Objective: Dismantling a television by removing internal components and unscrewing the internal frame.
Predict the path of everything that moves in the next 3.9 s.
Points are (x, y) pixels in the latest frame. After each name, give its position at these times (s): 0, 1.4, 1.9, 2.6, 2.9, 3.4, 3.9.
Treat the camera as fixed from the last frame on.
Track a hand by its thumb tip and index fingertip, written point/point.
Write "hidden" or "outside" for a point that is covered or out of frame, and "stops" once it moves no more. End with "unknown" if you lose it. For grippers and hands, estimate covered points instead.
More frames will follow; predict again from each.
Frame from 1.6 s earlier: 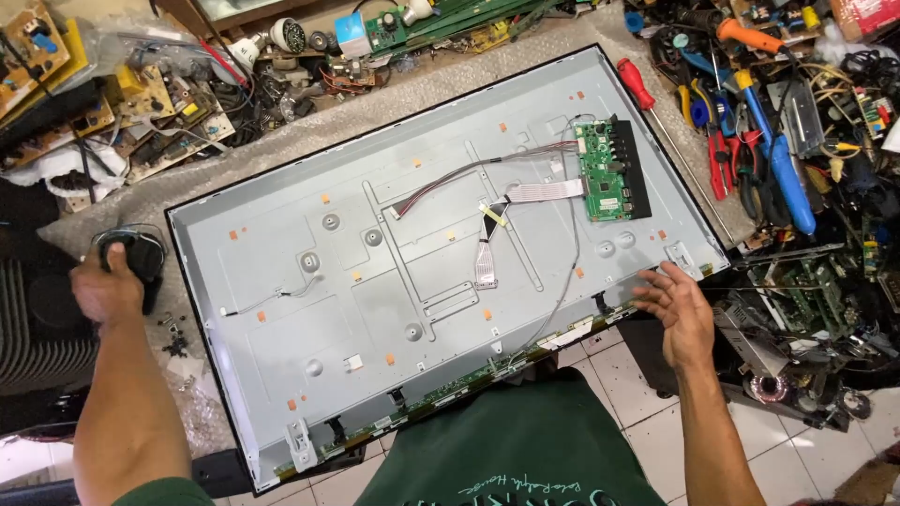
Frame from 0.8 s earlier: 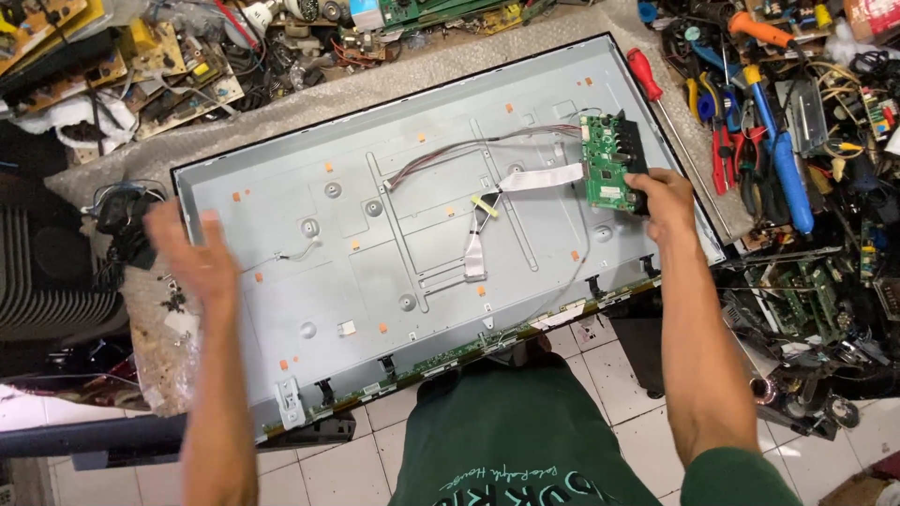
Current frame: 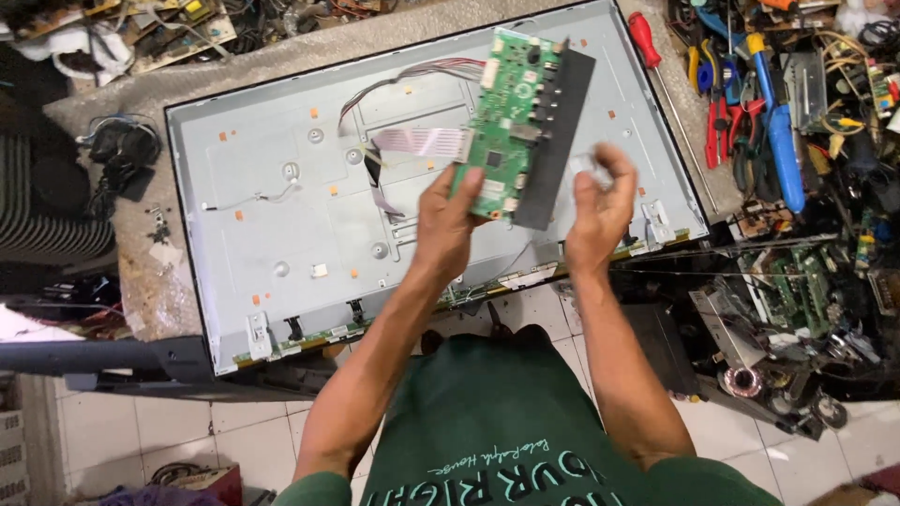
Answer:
green main board with black bracket and cables: (523, 129) (379, 162) (403, 179) (411, 197) stops
left hand: (479, 171)/(485, 165) (339, 189)/(338, 198) (351, 203)/(351, 199) (363, 220)/(342, 208) (448, 322)/(456, 326) (462, 299)/(469, 311) (460, 301)/(475, 314)
right hand: (581, 172)/(606, 147) (476, 279)/(474, 275) (490, 255)/(488, 249) (490, 287)/(504, 291) (490, 297)/(492, 288) (645, 239)/(644, 238) (600, 258)/(600, 258)

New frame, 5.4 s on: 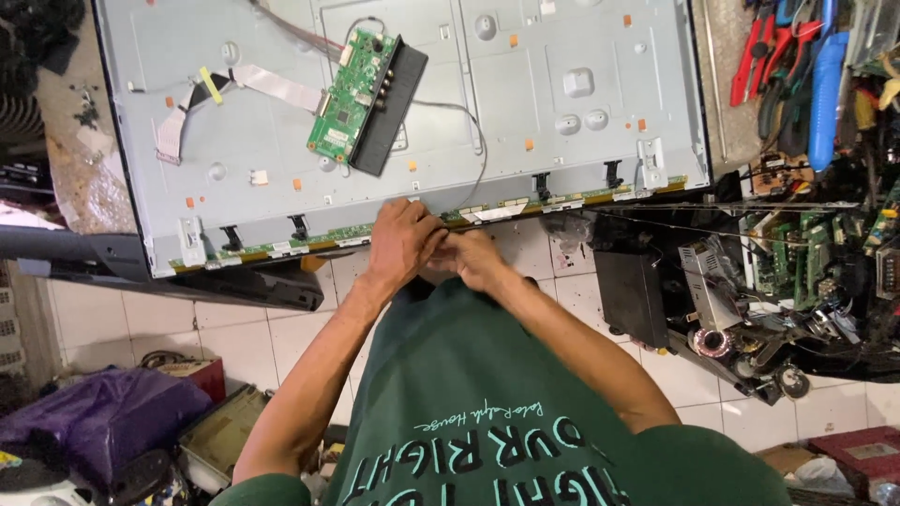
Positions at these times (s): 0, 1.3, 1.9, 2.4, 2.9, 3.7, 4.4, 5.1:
left hand: (446, 229)/(437, 229) (450, 226)/(433, 233) (444, 227)/(430, 229) (442, 231)/(434, 231) (431, 230)/(423, 235) (403, 232)/(412, 246) (405, 234)/(415, 246) (412, 239)/(420, 241)
right hand: (437, 239)/(432, 239) (447, 234)/(445, 234) (444, 234)/(443, 234) (443, 236)/(443, 235) (443, 236)/(443, 234) (414, 236)/(420, 231) (405, 230)/(418, 233) (405, 232)/(420, 232)

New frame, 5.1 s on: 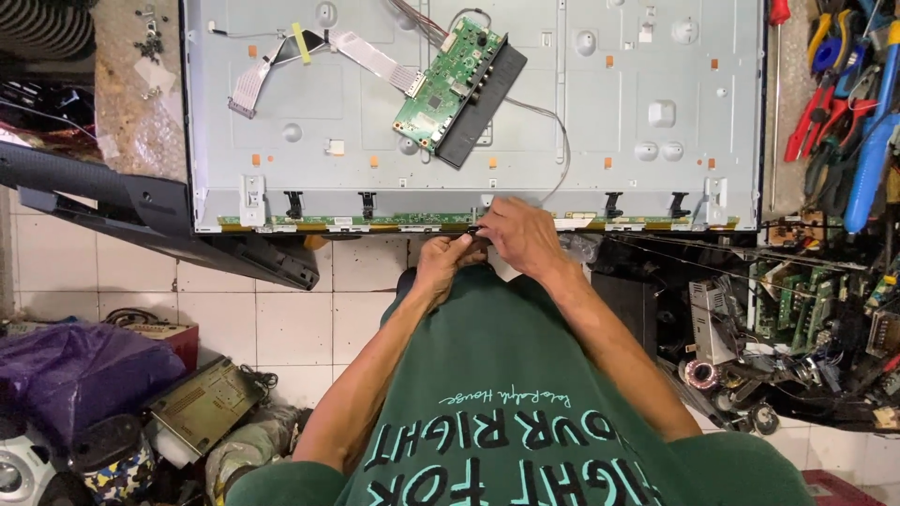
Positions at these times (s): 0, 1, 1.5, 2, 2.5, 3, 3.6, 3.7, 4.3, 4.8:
left hand: (468, 236)/(472, 239) (461, 227)/(469, 241) (465, 225)/(471, 247) (461, 233)/(461, 253) (469, 225)/(477, 242) (489, 240)/(495, 243) (497, 239)/(503, 245) (496, 240)/(500, 246) (486, 247)/(488, 252) (491, 237)/(495, 244)
right hand: (476, 229)/(490, 232) (472, 234)/(482, 231) (473, 225)/(486, 230) (479, 245)/(489, 237) (482, 244)/(489, 228) (507, 229)/(507, 229) (773, 192)/(795, 191) (780, 198)/(794, 191) (506, 214)/(508, 214) (502, 221)/(499, 221)

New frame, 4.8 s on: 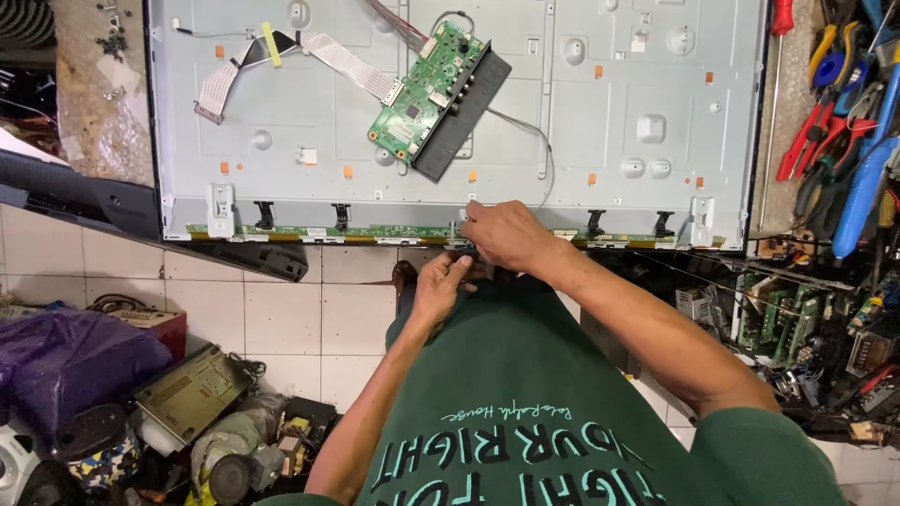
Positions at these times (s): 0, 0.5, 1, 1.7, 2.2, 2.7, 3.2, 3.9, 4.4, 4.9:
right hand: (482, 237)/(478, 239) (485, 242)/(477, 244) (473, 242)/(479, 244) (480, 245)/(486, 239) (685, 164)/(685, 167) (805, 174)/(832, 153) (792, 199)/(796, 187) (800, 167)/(824, 150) (835, 103)/(840, 94) (841, 109)/(838, 99)

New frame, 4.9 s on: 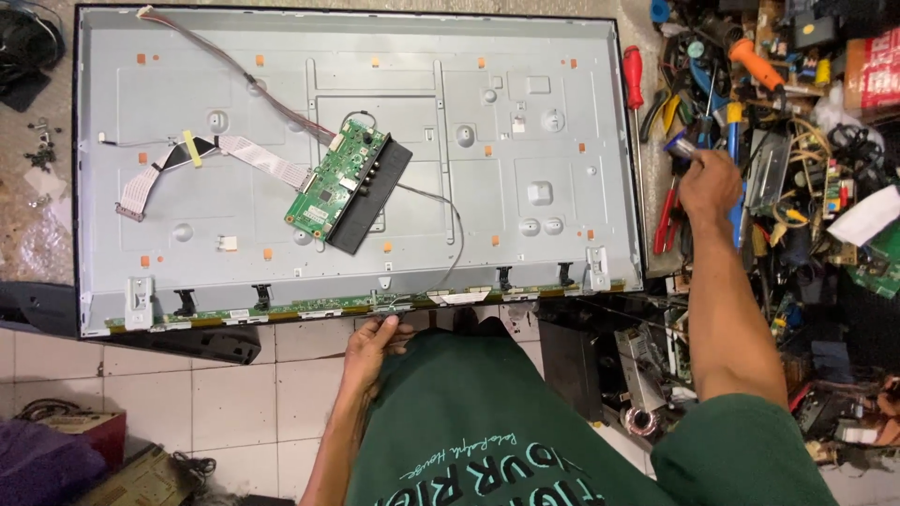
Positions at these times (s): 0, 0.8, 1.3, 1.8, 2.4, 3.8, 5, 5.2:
left hand: (396, 318)/(401, 324) (395, 316)/(404, 319) (408, 305)/(395, 302) (408, 303)/(395, 304) (401, 304)/(394, 302) (409, 305)/(399, 304) (414, 306)/(409, 302) (415, 307)/(410, 303)
right hand: (696, 162)/(692, 154) (688, 116)/(700, 112) (700, 99)/(704, 103) (693, 99)/(694, 102) (729, 72)/(733, 78) (468, 324)/(453, 320) (463, 317)/(446, 312) (457, 319)/(444, 314)

